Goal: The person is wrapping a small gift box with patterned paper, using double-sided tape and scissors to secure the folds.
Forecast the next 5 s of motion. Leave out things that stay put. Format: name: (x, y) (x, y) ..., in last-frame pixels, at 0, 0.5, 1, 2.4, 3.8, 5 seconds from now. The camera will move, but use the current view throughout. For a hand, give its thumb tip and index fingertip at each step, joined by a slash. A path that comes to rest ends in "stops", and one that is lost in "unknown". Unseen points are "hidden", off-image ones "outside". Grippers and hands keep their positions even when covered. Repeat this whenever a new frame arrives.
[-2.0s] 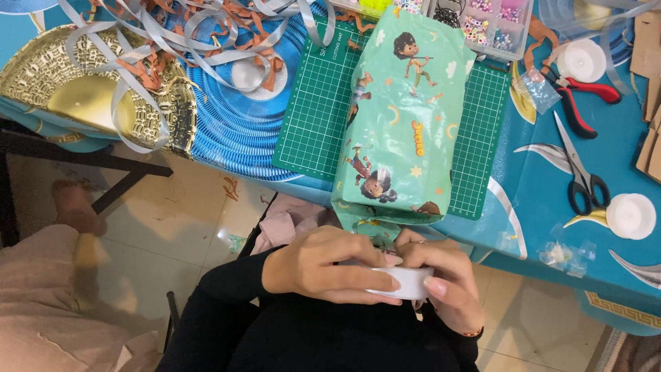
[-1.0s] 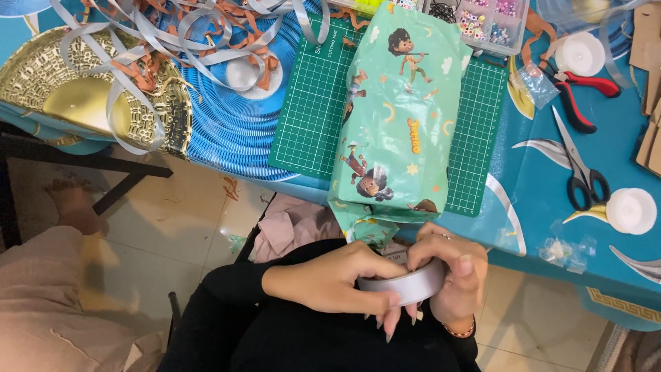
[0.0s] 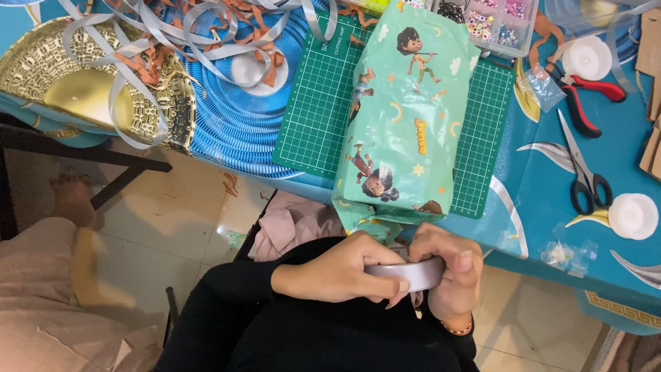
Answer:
roll of clear tape: (405, 273) (405, 273) (402, 272) (388, 247) (410, 244) (453, 263)
left hand: (408, 288)/(393, 304) (396, 294)/(390, 303) (416, 296)/(372, 295) (386, 279)/(371, 287) (396, 281)/(396, 270) (501, 288)/(488, 274)
right hand: (464, 252)/(416, 269) (468, 250)/(414, 269) (465, 254)/(411, 270) (407, 273)/(424, 263) (470, 259)/(457, 267) (518, 281)/(515, 270)

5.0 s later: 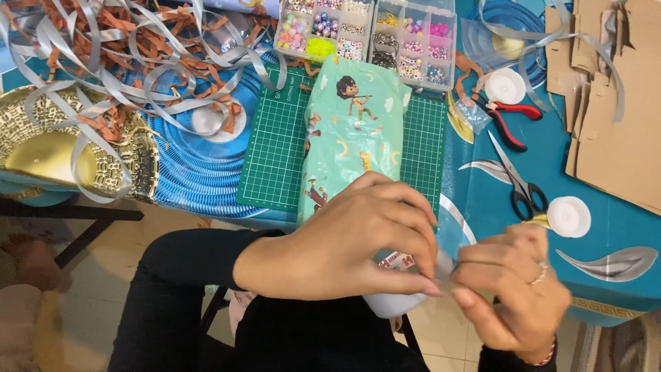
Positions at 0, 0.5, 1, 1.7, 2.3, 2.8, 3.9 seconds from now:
roll of clear tape: (401, 279) (400, 227) (386, 211) (366, 204) (342, 182) (335, 187) (225, 142)
black-handled scissors: (517, 183) (517, 183) (516, 188) (473, 220) (421, 184) (428, 189) (456, 167)
left hand: (436, 296)/(427, 285) (452, 224)/(451, 230) (423, 198)/(415, 193) (399, 195)/(400, 164) (377, 170)/(372, 147) (370, 183)/(372, 131) (288, 174)/(247, 135)
right hand: (458, 288)/(458, 279) (528, 208)/(540, 197) (524, 214)/(540, 207) (508, 266)/(531, 215) (468, 217)/(479, 184) (470, 217)/(481, 192) (470, 194)/(481, 180)

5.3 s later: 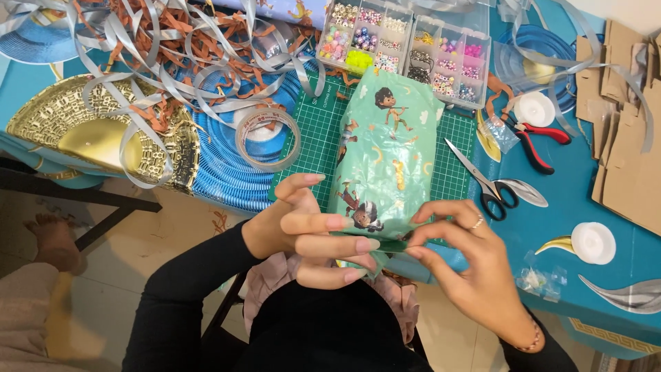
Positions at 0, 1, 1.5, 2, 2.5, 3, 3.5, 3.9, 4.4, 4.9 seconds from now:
left hand: (366, 271)/(353, 267) (355, 291)/(371, 278) (362, 259)/(375, 254) (368, 242)/(364, 243) (374, 236)/(383, 235) (375, 236)/(384, 234) (373, 235)/(381, 231) (372, 228)/(382, 231) (373, 235)/(382, 237) (371, 236)/(383, 232)
right hand: (411, 246)/(412, 250) (405, 319)/(428, 308) (397, 283)/(381, 266) (404, 254)/(417, 268) (396, 239)/(430, 264) (413, 285)/(460, 290) (393, 252)/(395, 245) (388, 246)/(392, 239) stops

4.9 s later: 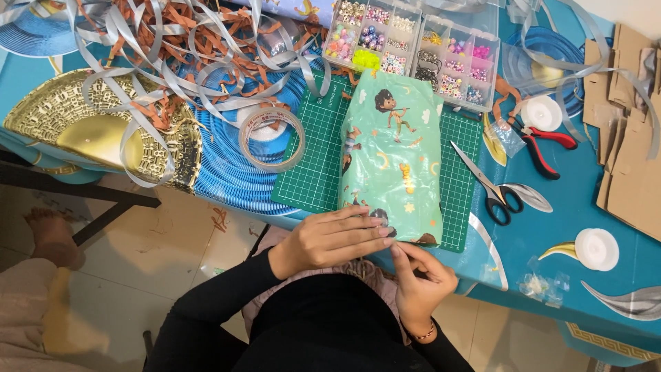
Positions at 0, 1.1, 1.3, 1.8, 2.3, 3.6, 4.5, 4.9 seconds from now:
right hand: (396, 246)/(400, 240) (434, 250)/(402, 244) (445, 251)/(412, 248) (407, 255)/(396, 246) (403, 250)/(393, 242) (409, 255)/(403, 243) (390, 246)/(406, 238) (384, 231)/(398, 220)

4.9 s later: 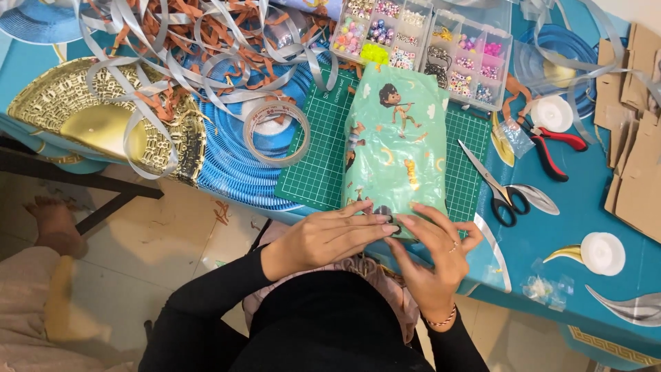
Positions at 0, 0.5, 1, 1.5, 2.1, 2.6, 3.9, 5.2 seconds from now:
box wrapped in green cartoon paper: (397, 154) (398, 154) (399, 154) (398, 153) (399, 152) (399, 152) (428, 182) (428, 233)
left hand: (376, 242)/(389, 228) (379, 238)/(388, 229) (384, 235)/(388, 223) (375, 238)/(384, 217) (378, 245)/(361, 216) (381, 244)/(369, 215) (369, 227)/(356, 173) (371, 267)/(382, 225)
right hand: (388, 231)/(403, 220) (389, 239)/(405, 217) (408, 222)/(405, 214) (397, 237)/(411, 206) (406, 212)/(420, 175) (405, 210)/(418, 183) (428, 233)/(453, 192) (453, 255)/(439, 236)

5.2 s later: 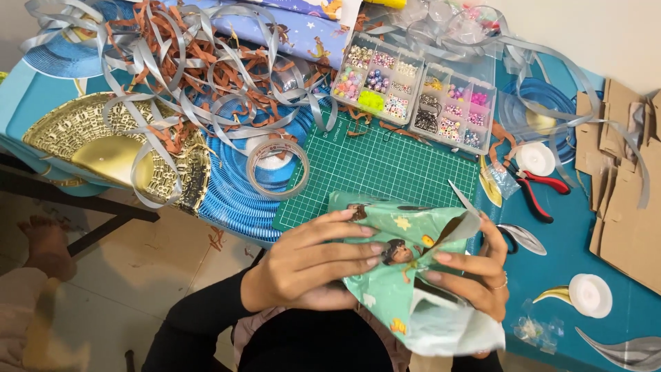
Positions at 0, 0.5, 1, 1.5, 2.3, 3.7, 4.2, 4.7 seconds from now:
box wrapped in green cartoon paper: (418, 271) (412, 273) (415, 269) (411, 259) (412, 249) (402, 259) stops
left hand: (363, 303)/(374, 261) (368, 291)/(360, 275) (370, 294)/(364, 273) (371, 286)/(368, 263) (368, 279)/(372, 263) (391, 242)/(395, 176) (403, 228)/(413, 218) (414, 270)/(428, 221)
right hand: (442, 293)/(429, 273) (437, 335)/(436, 337) (441, 332)/(449, 317) (385, 310)/(447, 317) (463, 287)/(442, 276) (442, 286)/(429, 303) (445, 301)/(424, 288) (438, 296)/(419, 283)

